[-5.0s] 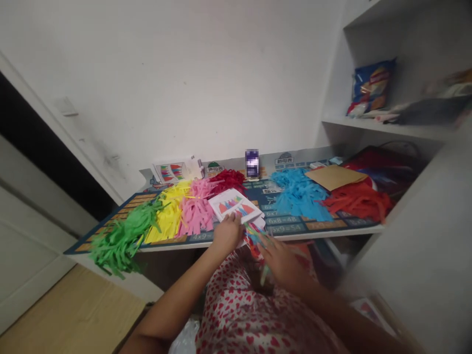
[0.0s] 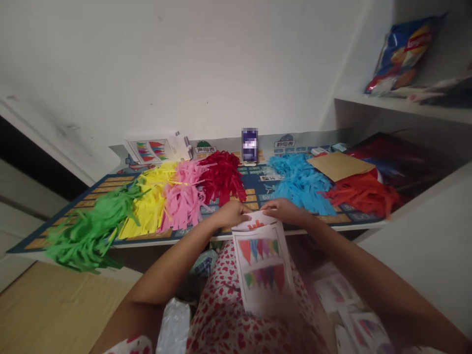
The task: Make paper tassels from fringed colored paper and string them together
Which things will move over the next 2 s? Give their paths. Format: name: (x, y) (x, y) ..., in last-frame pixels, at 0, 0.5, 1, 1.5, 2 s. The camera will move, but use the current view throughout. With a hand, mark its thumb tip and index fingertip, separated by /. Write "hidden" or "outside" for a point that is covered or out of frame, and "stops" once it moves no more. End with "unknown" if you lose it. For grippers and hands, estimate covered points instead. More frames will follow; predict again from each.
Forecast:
white packet with colorful garland picture: (262, 264) (256, 261) (255, 260) (255, 263) (253, 269)
left hand: (249, 220)/(254, 221) (246, 216)/(240, 221) (235, 219)/(234, 221) (228, 225)/(236, 220) (238, 227)/(239, 219)
right hand: (265, 212)/(262, 213) (269, 219)/(268, 223) (276, 220)/(277, 224) (278, 228)/(268, 220) (262, 251)/(269, 233)

